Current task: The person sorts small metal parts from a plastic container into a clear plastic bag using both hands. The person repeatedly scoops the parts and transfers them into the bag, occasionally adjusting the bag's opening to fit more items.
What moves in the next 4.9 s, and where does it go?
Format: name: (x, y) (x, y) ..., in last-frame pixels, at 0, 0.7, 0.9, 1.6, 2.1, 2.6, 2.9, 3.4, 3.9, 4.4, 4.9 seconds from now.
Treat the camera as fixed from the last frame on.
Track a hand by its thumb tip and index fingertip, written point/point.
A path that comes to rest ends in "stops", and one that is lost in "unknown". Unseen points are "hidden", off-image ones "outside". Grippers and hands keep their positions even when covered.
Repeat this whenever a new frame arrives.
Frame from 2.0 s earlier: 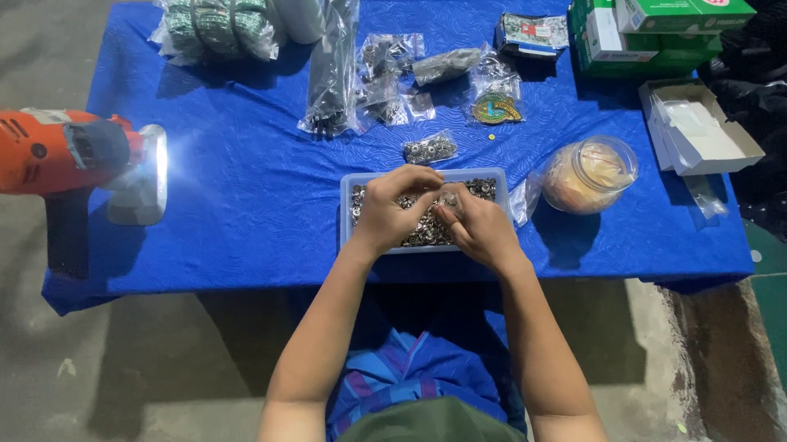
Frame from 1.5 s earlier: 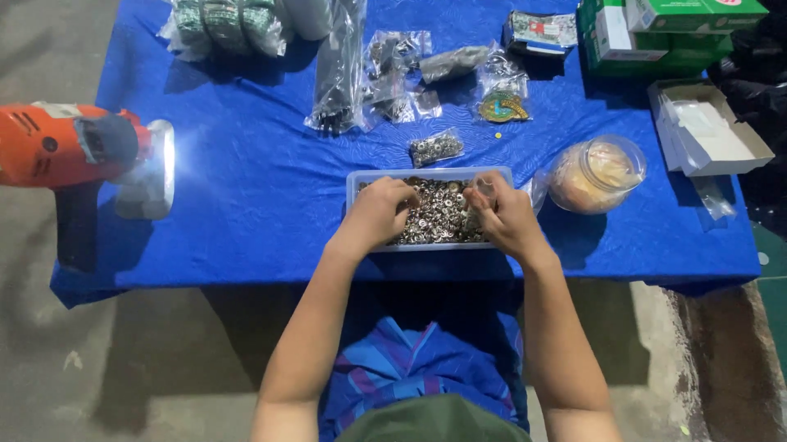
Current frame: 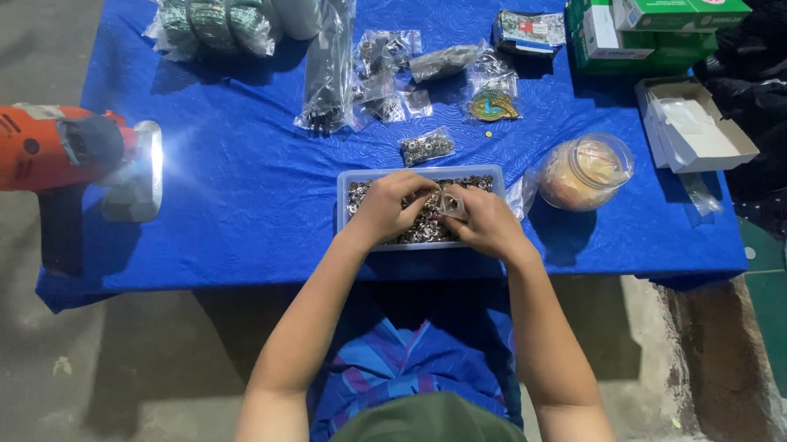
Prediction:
small clear zip bag of metal parts: (453, 205) (458, 192) (449, 200) (450, 193) (430, 206) (393, 189) (393, 193) (396, 200) (404, 203) (399, 198) (417, 205)
left hand: (432, 193)/(435, 189) (431, 195)/(433, 186) (433, 197)/(433, 188) (440, 202)/(438, 174) (442, 197)/(445, 188) (415, 197)/(400, 185) (416, 202)/(402, 192) (414, 201)/(401, 199) (422, 210)/(406, 199) (418, 205)/(406, 194) (429, 222)/(422, 201)
right hand: (440, 219)/(443, 204) (447, 206)/(457, 179) (441, 210)/(448, 196) (449, 207)/(450, 169) (426, 228)/(436, 193) (421, 222)/(418, 192) (430, 217)/(425, 209) (445, 201)/(440, 198) (440, 206)/(437, 201) (440, 201)/(437, 196) (442, 196)/(442, 188)

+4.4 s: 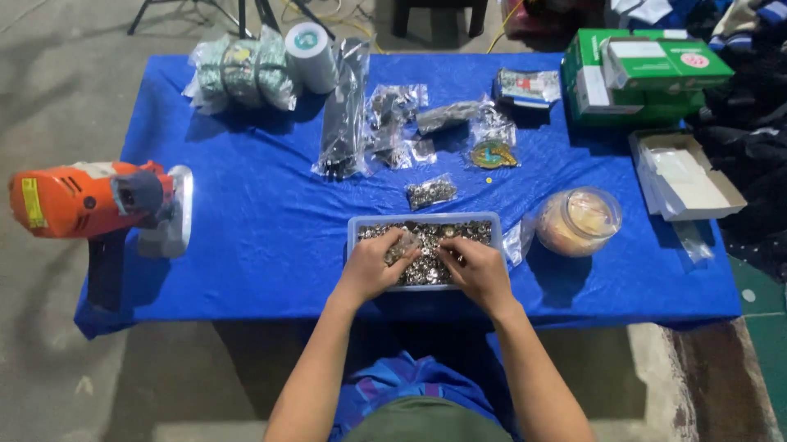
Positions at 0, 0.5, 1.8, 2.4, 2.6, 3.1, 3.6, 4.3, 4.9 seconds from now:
small clear zip bag of metal parts: (402, 247) (418, 254) (403, 242) (403, 246) (403, 244) (403, 252) (395, 239) stops
left hand: (419, 254)/(408, 243) (429, 269)/(423, 249) (419, 254)/(406, 243) (423, 264)/(411, 241) (418, 265)/(412, 239) (415, 269)/(412, 242) (408, 244)/(406, 236) (401, 244)/(404, 229) (409, 247)/(407, 233)
right hand: (440, 249)/(437, 245) (440, 248)/(440, 241) (425, 261)/(419, 249) (451, 242)/(442, 238) (444, 239)/(441, 236) (416, 248)/(413, 246) (416, 265)/(410, 245) (435, 247)/(433, 239) (434, 253)/(430, 246)

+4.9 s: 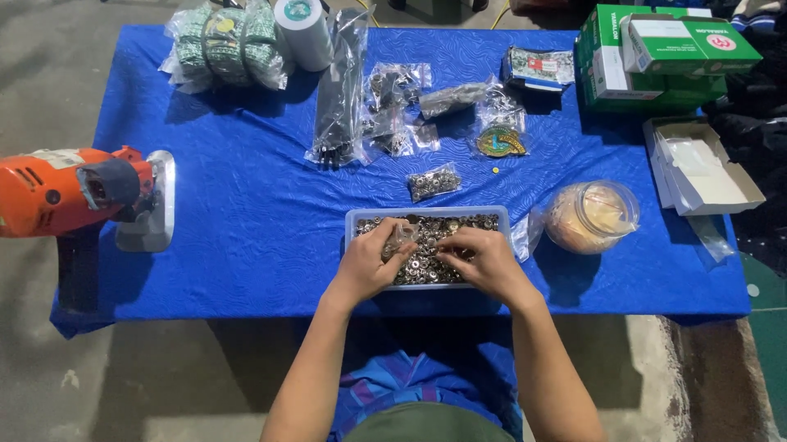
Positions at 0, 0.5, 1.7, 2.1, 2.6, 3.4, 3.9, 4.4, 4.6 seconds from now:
small clear zip bag of metal parts: (401, 239) (400, 241) (400, 256) stops
left hand: (414, 248)/(411, 233) (418, 251)/(410, 234) (417, 264)/(417, 246) (418, 258)/(418, 247) (416, 258)/(414, 250) (416, 266)/(408, 255) stops
right hand: (439, 254)/(436, 247) (440, 242)/(435, 227) (413, 262)/(409, 252) (415, 255)/(413, 245) (416, 255)/(415, 246) (418, 255)/(416, 253) stops

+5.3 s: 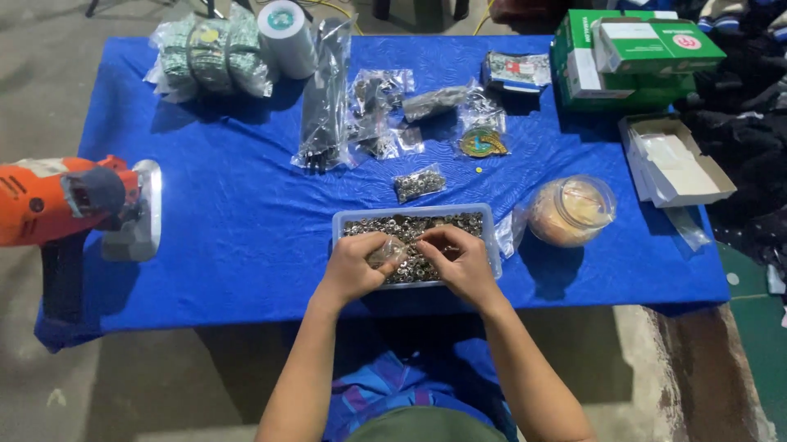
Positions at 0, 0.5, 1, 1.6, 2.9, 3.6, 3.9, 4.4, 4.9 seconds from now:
small clear zip bag of metal parts: (389, 253) (402, 260) (400, 240) (410, 252) (387, 243) (388, 246) stops
left hand: (401, 260)/(396, 249) (418, 266)/(412, 257) (415, 260)/(408, 229) (419, 264)/(416, 242) (403, 245)/(402, 233) (406, 250)/(402, 237) (408, 250)/(401, 239) (406, 251)/(401, 238) (408, 257)/(404, 240)
right hand: (417, 243)/(420, 237) (434, 252)/(427, 244) (431, 242)/(427, 246) (433, 245)/(428, 248) (401, 270)/(407, 255) (443, 258)/(434, 253) (431, 257)/(420, 251) (433, 257)/(424, 245) (434, 248)/(432, 232)

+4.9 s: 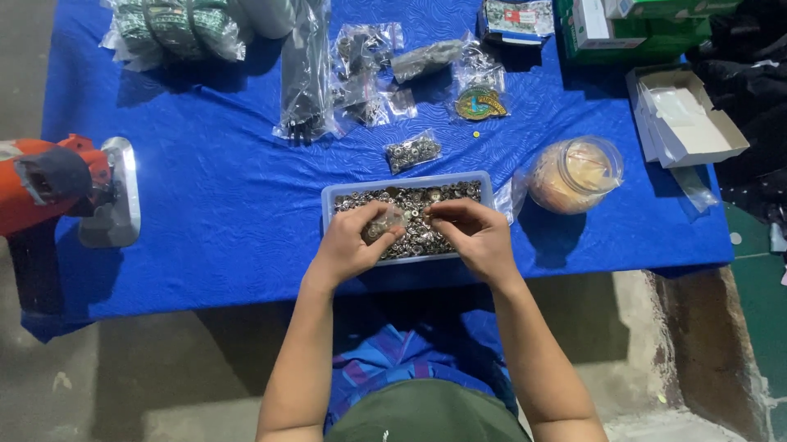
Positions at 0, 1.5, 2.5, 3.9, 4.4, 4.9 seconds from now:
small clear zip bag of metal parts: (384, 223) (372, 214) (379, 232) (400, 150) (399, 162) (398, 162)
left hand: (403, 232)/(399, 214) (394, 218)/(380, 203) (393, 224)/(383, 224) (400, 163)/(392, 136) (396, 168)/(395, 161) (394, 167)/(392, 161)
right hand: (431, 222)/(428, 205) (388, 232)/(388, 226) (395, 242)/(391, 212) (412, 144)/(409, 145) (427, 149)/(434, 142) (430, 131)/(431, 125)

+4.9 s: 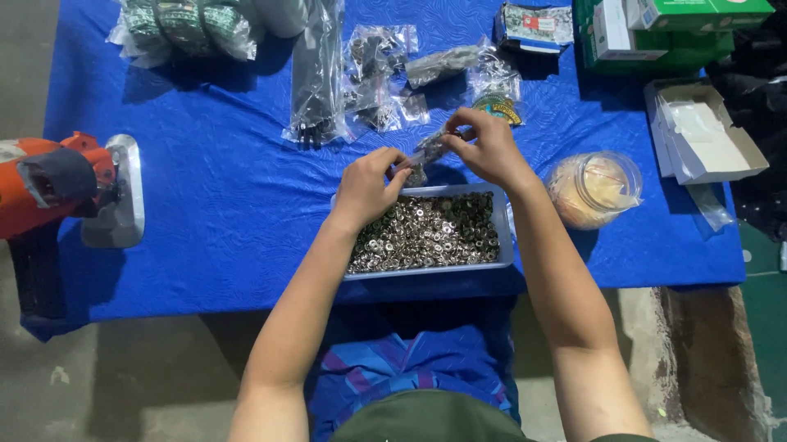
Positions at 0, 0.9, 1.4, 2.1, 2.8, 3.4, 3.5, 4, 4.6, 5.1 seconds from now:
small clear zip bag of metal parts: (412, 173) (414, 173) (417, 171) (436, 163) (464, 172) stops
small clear bag packed with metal parts: (432, 147) (442, 154) stops
empty clear zip bag: (523, 216) (523, 216) (523, 216) (523, 216) (523, 216) (523, 216) (523, 216) (523, 216) (542, 214) (448, 222)
left hand: (406, 175)/(404, 169) (407, 176)/(406, 169) (412, 175)/(410, 169) (412, 169)/(411, 155) (412, 172)/(411, 167) (434, 180)/(436, 177) (454, 200)/(455, 194) (551, 220)/(535, 204) (552, 200)/(539, 200) (433, 209)/(437, 213)
right hand: (444, 139)/(445, 133) (460, 146)/(457, 129) (465, 155)/(468, 133) (451, 157)/(447, 144) (493, 161)/(491, 167) (448, 221)/(454, 212) (463, 217)/(464, 207) (571, 257)/(571, 253) (552, 260)/(553, 254) (535, 252)/(514, 215)

